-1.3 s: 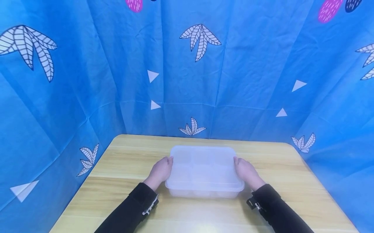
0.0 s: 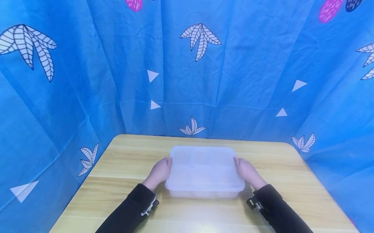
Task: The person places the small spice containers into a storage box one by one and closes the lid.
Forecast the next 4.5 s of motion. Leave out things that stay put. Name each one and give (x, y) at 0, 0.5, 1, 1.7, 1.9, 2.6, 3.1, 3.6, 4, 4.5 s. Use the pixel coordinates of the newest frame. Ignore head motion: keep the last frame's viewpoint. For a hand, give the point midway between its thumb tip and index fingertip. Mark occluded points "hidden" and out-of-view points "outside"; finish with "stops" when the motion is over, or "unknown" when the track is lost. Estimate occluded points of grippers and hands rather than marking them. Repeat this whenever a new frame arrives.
left hand: (167, 160) (167, 159) (167, 160) (167, 165) (166, 168) (165, 175) (165, 171) (166, 165) (167, 158) (173, 153)
right hand: (232, 160) (232, 159) (233, 159) (232, 161) (231, 158) (226, 150) (232, 153) (238, 163) (241, 170) (241, 182)

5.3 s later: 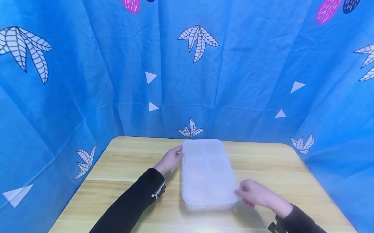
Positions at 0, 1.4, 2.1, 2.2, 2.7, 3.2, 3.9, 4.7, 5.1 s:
left hand: (179, 149) (179, 160) (179, 162) (178, 161) (180, 160) (181, 161) (180, 162) (179, 164) (179, 169)
right hand: (234, 196) (225, 165) (222, 161) stops

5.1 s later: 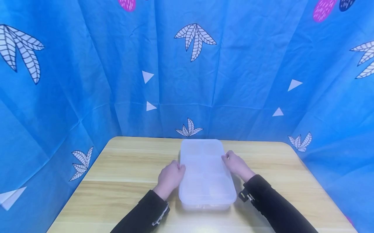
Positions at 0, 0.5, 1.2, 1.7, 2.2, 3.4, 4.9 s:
left hand: (177, 168) (178, 184) (180, 188) (178, 187) (171, 186) (165, 166) (168, 153)
right hand: (221, 158) (219, 147) (214, 141) (217, 142) (226, 148) (241, 168) (242, 182)

